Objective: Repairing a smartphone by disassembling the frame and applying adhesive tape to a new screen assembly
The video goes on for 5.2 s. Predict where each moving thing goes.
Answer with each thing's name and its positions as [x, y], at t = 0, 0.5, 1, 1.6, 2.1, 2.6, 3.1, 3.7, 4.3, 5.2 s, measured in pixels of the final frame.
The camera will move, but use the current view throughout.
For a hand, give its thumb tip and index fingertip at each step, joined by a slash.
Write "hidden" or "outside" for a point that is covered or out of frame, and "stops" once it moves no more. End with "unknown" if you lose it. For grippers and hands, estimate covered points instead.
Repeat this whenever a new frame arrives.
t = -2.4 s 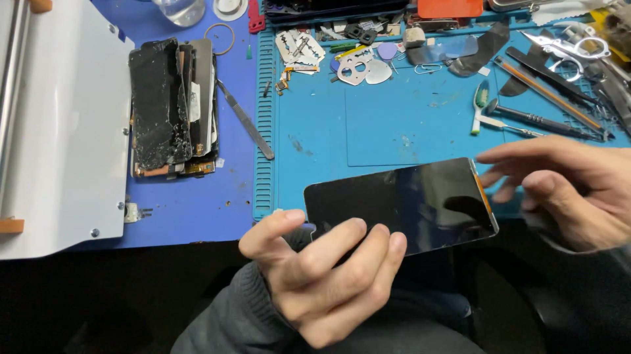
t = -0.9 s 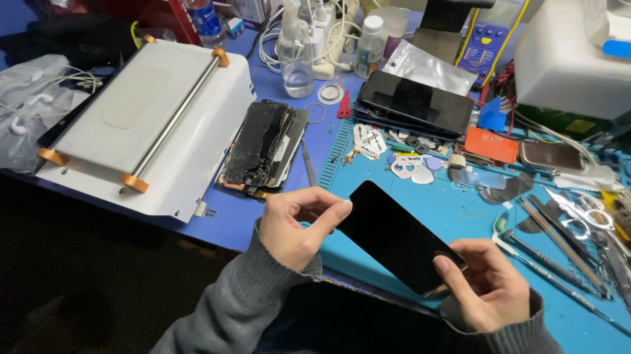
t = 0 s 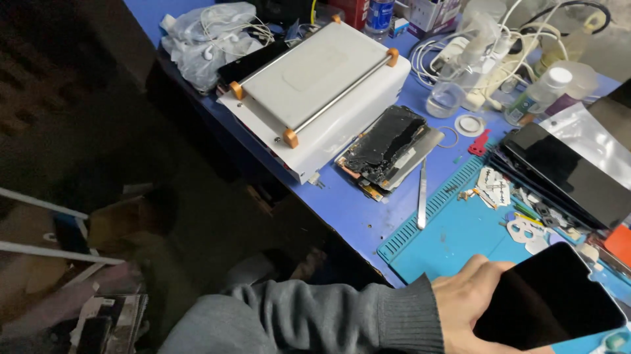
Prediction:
intact black phone screen: [550, 299] [298, 10] [258, 17] [262, 71] [262, 71] [262, 71] [262, 71] [262, 71] [262, 71] hidden
cracked screen with silver back and orange flex cable: [385, 144] [385, 144] [385, 144] [385, 144] [385, 144] [398, 134] [404, 126] [427, 170] [478, 224] [575, 326]
left hand: [518, 350]/[519, 265] [299, 64]/outside [258, 45]/[237, 5] [250, 56]/[232, 29] [394, 178]/[380, 150] [414, 150]/[387, 129] [440, 133]/[401, 90] [429, 126]/[495, 156] [474, 182]/[539, 219] [535, 294]/[541, 305]

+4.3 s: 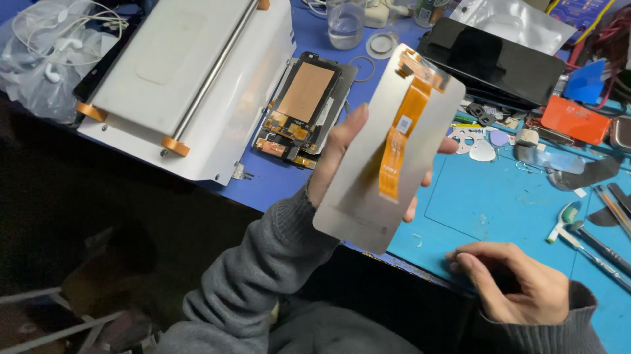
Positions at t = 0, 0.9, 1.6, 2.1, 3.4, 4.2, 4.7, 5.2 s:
cracked screen with silver back and orange flex cable: [389, 149] [506, 212] [513, 243] [532, 251] [465, 243] [482, 245] stops
left hand: [362, 108]/[444, 123] [461, 201]/[475, 205] [446, 222]/[442, 189] [456, 229]/[454, 197] [430, 227]/[431, 179] [408, 225]/[422, 208] [401, 234]/[426, 210] outside
right hand: [464, 257]/[462, 247] [594, 256]/[590, 251] [605, 293]/[607, 283] [627, 306]/[629, 295] [552, 268]/[550, 240] outside unknown

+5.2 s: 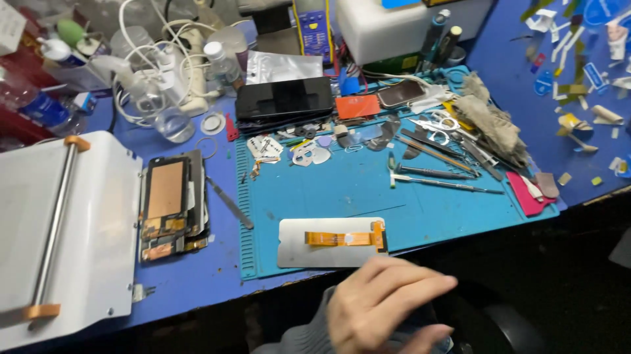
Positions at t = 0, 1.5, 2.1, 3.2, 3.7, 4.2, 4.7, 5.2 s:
small piece of masking tape: hidden hidden [391, 252] [344, 272] [360, 273] [361, 256] [359, 299] [371, 326]
left hand: [447, 321]/[446, 275] [408, 276]/[370, 208] [386, 251]/[385, 249] [341, 264]/[340, 260] [355, 274]/[357, 261] [347, 274]/[377, 257] [371, 299]/[368, 287] [324, 271]/[316, 243]

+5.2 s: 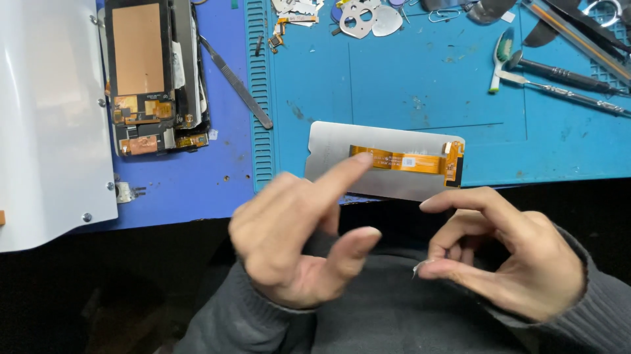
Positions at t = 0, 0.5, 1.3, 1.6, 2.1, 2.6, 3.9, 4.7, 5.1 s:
cracked screen with silver back and orange flex cable: [385, 161] [383, 167] [362, 157] [367, 158] [384, 160] [385, 158] [374, 154] [357, 151] [359, 151]
small piece of masking tape: [419, 269] [587, 143] [377, 156] [376, 154] [374, 152] hidden [375, 148] stops
orange pencil: [582, 44] [582, 44] [582, 44] [582, 44] [582, 44] [582, 44] [512, 206] [458, 117] [463, 120]
left hand: [377, 223]/[361, 164] [447, 228]/[427, 167] [395, 233]/[400, 208] [410, 213]/[388, 174] [415, 214]/[393, 150] [441, 215]/[399, 128] [456, 204]/[469, 160] [367, 199]/[369, 170] [369, 195]/[372, 165]
right hand: [429, 275]/[432, 212] [595, 158]/[591, 171] [381, 138]/[381, 131] [372, 138]/[381, 145] [466, 118]/[485, 79] outside [455, 210]/[432, 199] [388, 138]/[407, 128] [392, 140]/[408, 130]

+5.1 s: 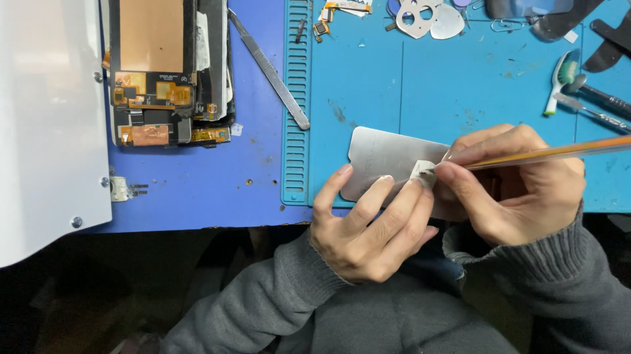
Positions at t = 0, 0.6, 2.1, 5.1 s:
cracked screen with silver back and orange flex cable: [412, 173] [416, 173] [480, 173] [431, 173]
orange pencil: [537, 155] [544, 153] outside [629, 76]
left hand: [435, 231]/[428, 191] [441, 231]/[430, 193] [494, 251]/[497, 221] [461, 224]/[431, 129]
right hand: [443, 162]/[464, 154] [448, 155]/[471, 152] outside outside/[607, 70]

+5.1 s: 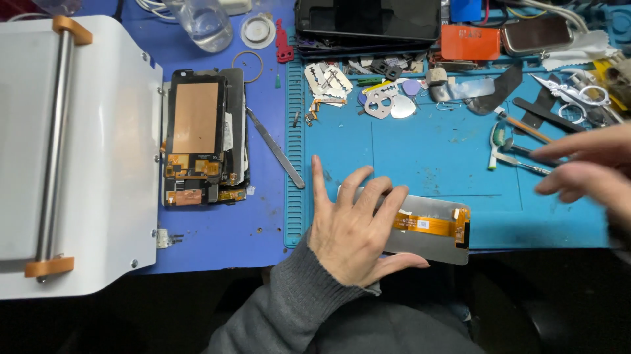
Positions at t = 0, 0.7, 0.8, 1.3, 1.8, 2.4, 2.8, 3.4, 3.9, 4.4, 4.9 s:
cracked screen with silver back and orange flex cable: [404, 225] [450, 244] [436, 235] [454, 150] [432, 193] [430, 185] [435, 199] [450, 189] [478, 150] [439, 188] [440, 196]
left hand: [433, 266]/[399, 192] [455, 262]/[410, 210] [446, 243]/[414, 203] [422, 224]/[402, 174] [418, 181]/[412, 151] [407, 180]/[404, 149] [408, 196]/[408, 164] [414, 210]/[421, 175] [405, 186]/[404, 148] [378, 162]/[362, 218] [410, 170]/[416, 161]
right hand: [554, 160]/[529, 150] [448, 288]/[447, 234] [451, 242]/[444, 227] [521, 183]/[499, 167] [466, 228]/[455, 195] [461, 221]/[464, 186] [482, 213]/[470, 203] [477, 174]/[507, 118] [516, 186]/[561, 166] [494, 236]/[473, 239] [488, 256]/[464, 266]

